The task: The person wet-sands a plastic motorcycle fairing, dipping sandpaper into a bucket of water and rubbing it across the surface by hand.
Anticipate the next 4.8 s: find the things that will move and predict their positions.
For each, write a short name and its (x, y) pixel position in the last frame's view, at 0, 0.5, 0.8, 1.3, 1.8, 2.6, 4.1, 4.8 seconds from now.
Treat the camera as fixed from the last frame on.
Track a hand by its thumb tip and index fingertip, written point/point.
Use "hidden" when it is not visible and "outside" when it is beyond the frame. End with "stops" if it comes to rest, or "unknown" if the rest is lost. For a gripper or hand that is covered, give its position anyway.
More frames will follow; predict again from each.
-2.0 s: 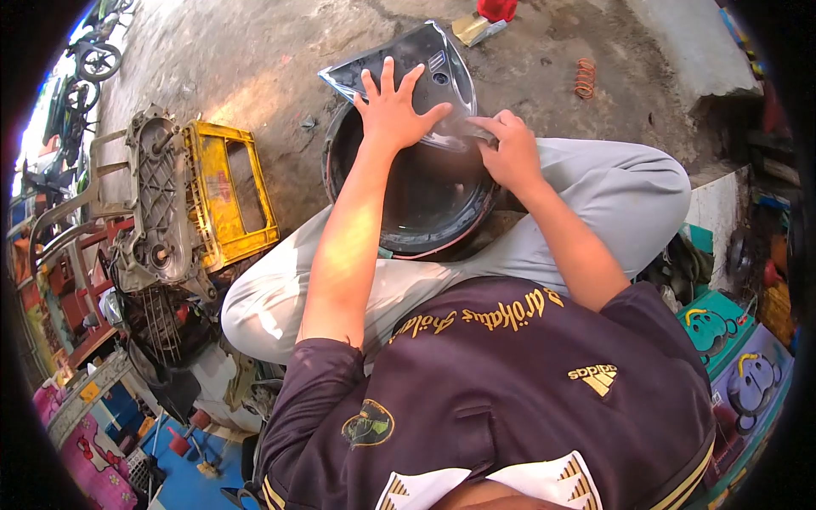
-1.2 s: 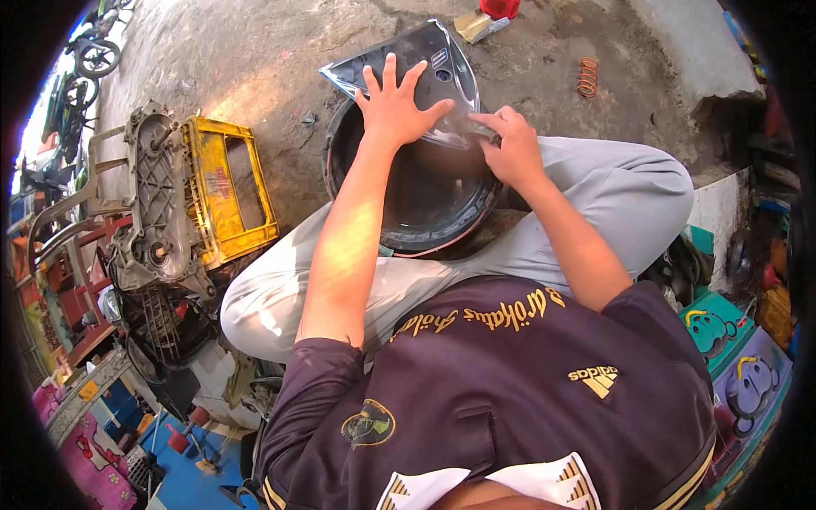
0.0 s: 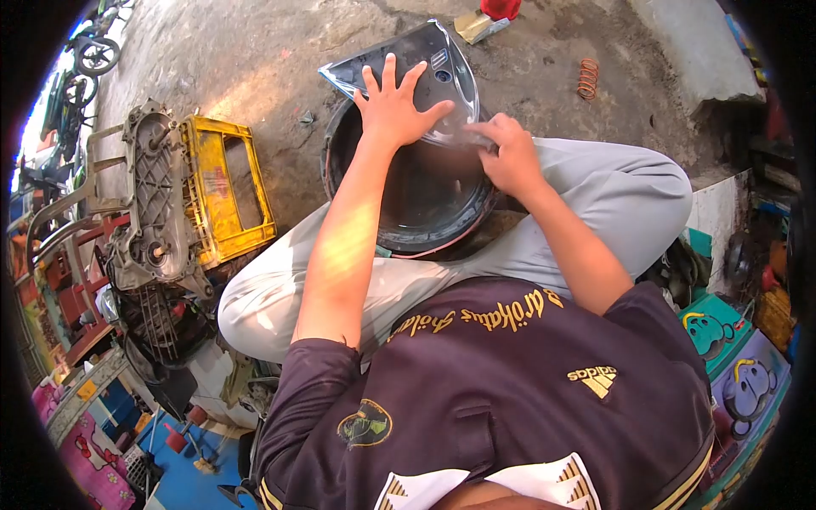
black plastic motorcycle fairing: hidden hidden hidden (418, 80) (418, 79) (408, 100) (417, 129) (417, 161)
folded piece of sandpaper: (476, 139) (472, 142) (476, 139) (474, 145) (473, 144) (489, 51) (498, 77) (482, 129)
right hand: (476, 148)/(466, 131) (477, 146)/(465, 128) (478, 149)/(466, 130) (476, 154)/(463, 135) (478, 154)/(464, 134) (483, 47)/(476, 44) (498, 70)/(493, 61) (472, 128)/(466, 123)

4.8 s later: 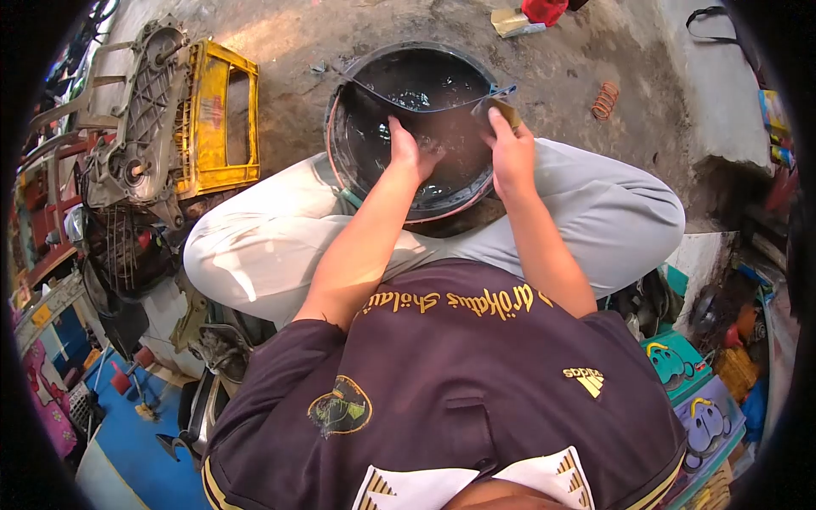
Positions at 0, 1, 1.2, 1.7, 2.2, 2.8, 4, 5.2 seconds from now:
black plastic motorcycle fairing: (427, 127) (425, 127) (425, 121) (425, 123) (423, 121) (422, 121) (415, 76) (399, 57)
folded piece of sandpaper: (500, 113) (495, 106) (497, 107) (494, 106) (497, 105) (498, 104) (519, 99) (442, 72)
left hand: (392, 109)/(425, 109) (393, 105)/(435, 116) (385, 107)/(430, 114) (377, 127)/(414, 135) (406, 123)/(427, 124) (377, 111)/(407, 117) (339, 65)/(359, 71) (348, 66)/(322, 58)
right hand: (491, 110)/(485, 104) (486, 106)/(480, 100) (489, 106)/(482, 100) (487, 105)/(480, 99) (491, 103)/(483, 99) (494, 101)/(485, 96) (513, 95)/(505, 89) (434, 75)/(430, 59)

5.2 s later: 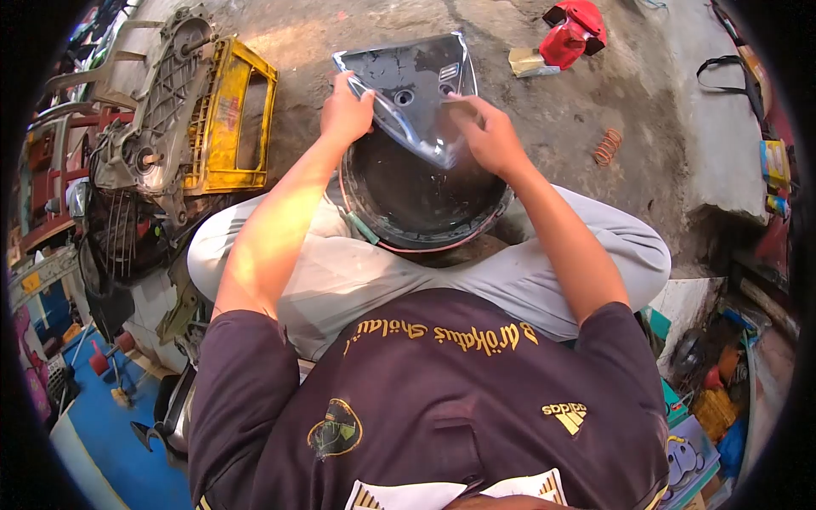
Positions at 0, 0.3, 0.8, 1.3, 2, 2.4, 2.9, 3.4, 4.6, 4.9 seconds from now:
black plastic motorcycle fairing: (418, 89) (424, 86) (427, 83) (424, 80) (425, 76) (425, 74) (424, 71) (423, 69) hidden hidden
folded piece of sandpaper: (459, 112) (471, 95) (502, 125) (465, 135) (468, 131) (457, 145) (458, 144) (459, 136) (468, 128) (457, 135)
left hand: (369, 91)/(344, 78) (389, 104)/(391, 70) (429, 114)/(408, 68) (434, 126)/(426, 74) stops
right hand: (451, 115)/(449, 98) (463, 98)/(460, 95) (493, 131)/(493, 120) (478, 145)/(466, 122) (479, 143)/(465, 119) (473, 156)/(457, 131) (476, 154)/(461, 131) (481, 149)/(460, 123) (485, 141)/(465, 114) (477, 143)/(460, 117)

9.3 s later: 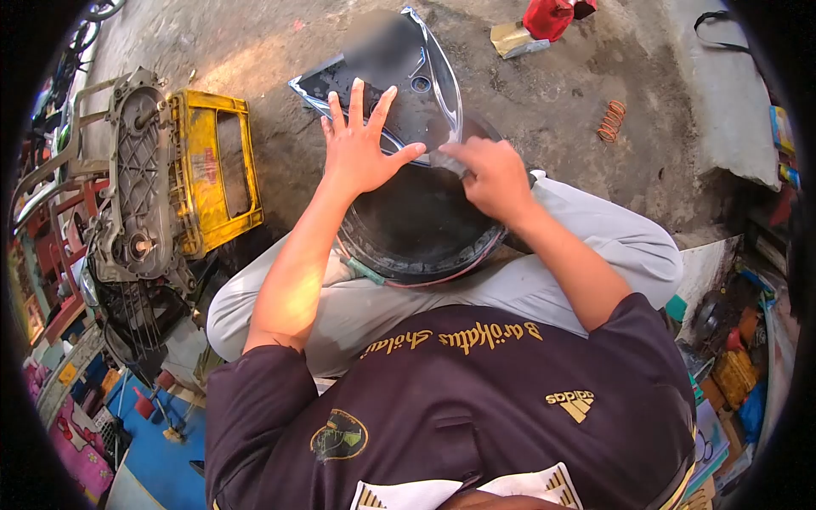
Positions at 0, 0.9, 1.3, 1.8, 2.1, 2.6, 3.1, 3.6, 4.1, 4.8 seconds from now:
folded piece of sandpaper: (449, 161) (462, 143) (448, 161) (453, 157) (451, 158) (460, 149) (465, 142) (466, 142) (464, 144) (456, 164)
right hand: (471, 170)/(444, 148) (480, 159)/(458, 133) (468, 168)/(449, 149) (471, 168)/(450, 147) (469, 165)/(448, 145) (474, 161)/(453, 139) (479, 154)/(458, 133) (483, 154)/(458, 132) (483, 151)/(454, 134) (478, 171)/(444, 155)

